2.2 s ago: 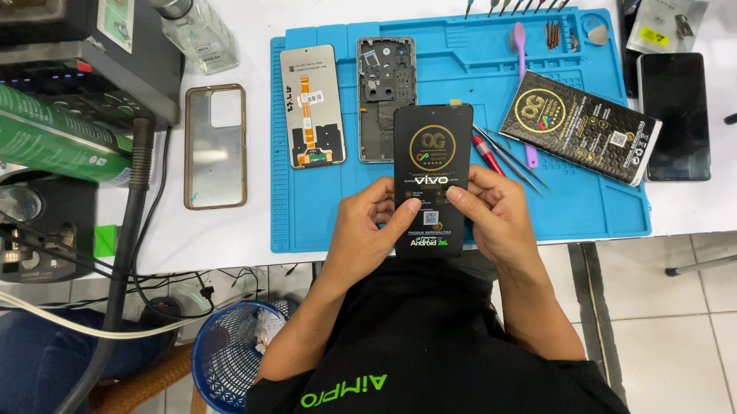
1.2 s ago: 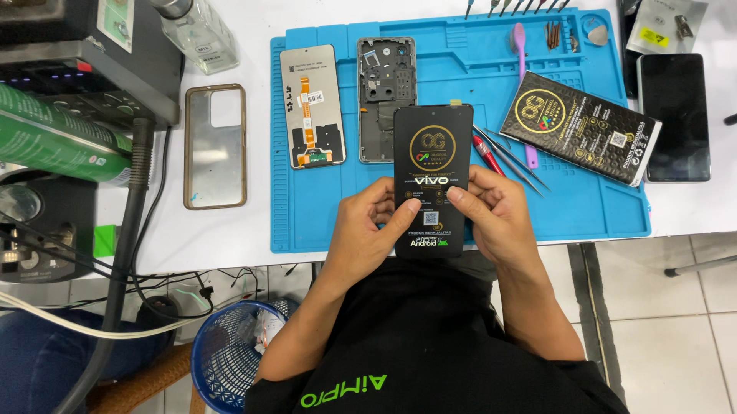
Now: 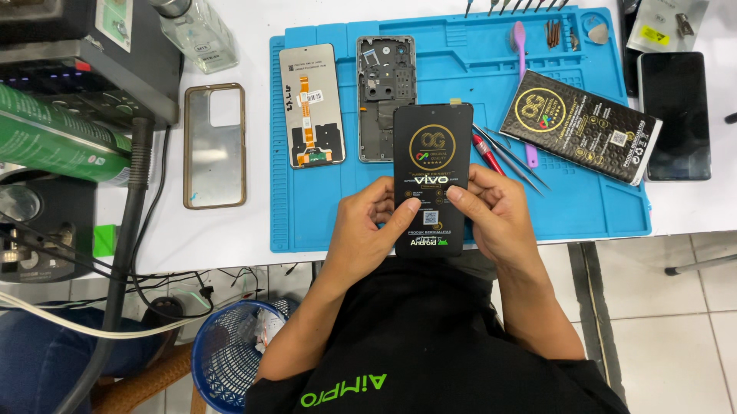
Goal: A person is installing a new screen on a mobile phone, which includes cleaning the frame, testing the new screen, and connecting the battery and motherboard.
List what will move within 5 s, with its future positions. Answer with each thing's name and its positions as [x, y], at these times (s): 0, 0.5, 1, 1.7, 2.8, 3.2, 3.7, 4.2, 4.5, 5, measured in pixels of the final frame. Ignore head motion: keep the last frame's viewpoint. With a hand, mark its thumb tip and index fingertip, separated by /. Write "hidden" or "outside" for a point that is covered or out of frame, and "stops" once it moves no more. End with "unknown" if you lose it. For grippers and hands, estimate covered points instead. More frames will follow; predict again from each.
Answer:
black Vivo phone with new screen: [432, 179] [432, 180] [432, 180] [432, 180] [444, 169] [456, 166] [459, 167] [452, 178] [450, 185] [447, 193]
left hand: [419, 207]/[419, 204] [419, 206]/[419, 203] [419, 207]/[419, 204] [419, 208]/[420, 204] [430, 233]/[428, 176] [445, 236]/[441, 177] [440, 228]/[434, 187] [438, 230]/[440, 183] [424, 199]/[375, 136] [429, 196]/[424, 180]
right hand: [452, 193]/[444, 187] [451, 193]/[441, 187] [450, 191]/[442, 187] [452, 193]/[441, 185] [423, 233]/[460, 128] [504, 204]/[429, 162] [523, 195]/[427, 174] [516, 214]/[427, 183] [517, 218]/[416, 196] [516, 230]/[414, 206]

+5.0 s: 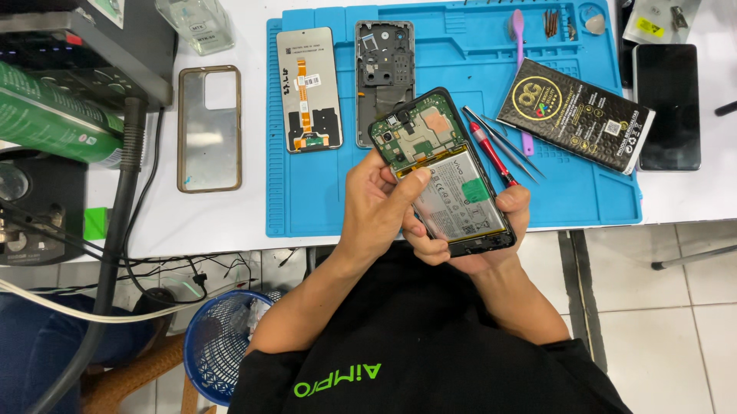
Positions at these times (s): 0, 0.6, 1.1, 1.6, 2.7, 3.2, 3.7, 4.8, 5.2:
black Vivo phone with new screen: [443, 173] [444, 171] [437, 146] [417, 140] stops
left hand: [425, 176]/[420, 160] [415, 171]/[405, 145] [423, 185]/[421, 151] [402, 163]/[402, 136] [397, 177]/[390, 136] stops
right hand: [511, 208]/[411, 185] [504, 218]/[407, 186] [411, 197]/[478, 113] [458, 170]/[431, 133] [450, 208]/[428, 145] [450, 205]/[427, 145] [442, 210]/[427, 143] [481, 162]/[427, 145] [479, 164]/[429, 146]

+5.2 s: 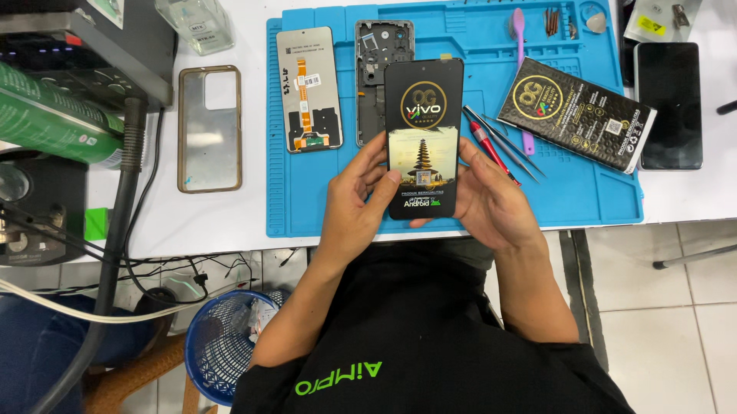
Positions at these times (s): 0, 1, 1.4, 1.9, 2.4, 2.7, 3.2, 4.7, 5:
right hand: [479, 164]/[429, 146] [476, 167]/[428, 143] [474, 170]/[428, 143] [472, 172]/[428, 145] [470, 175]/[428, 144] stops

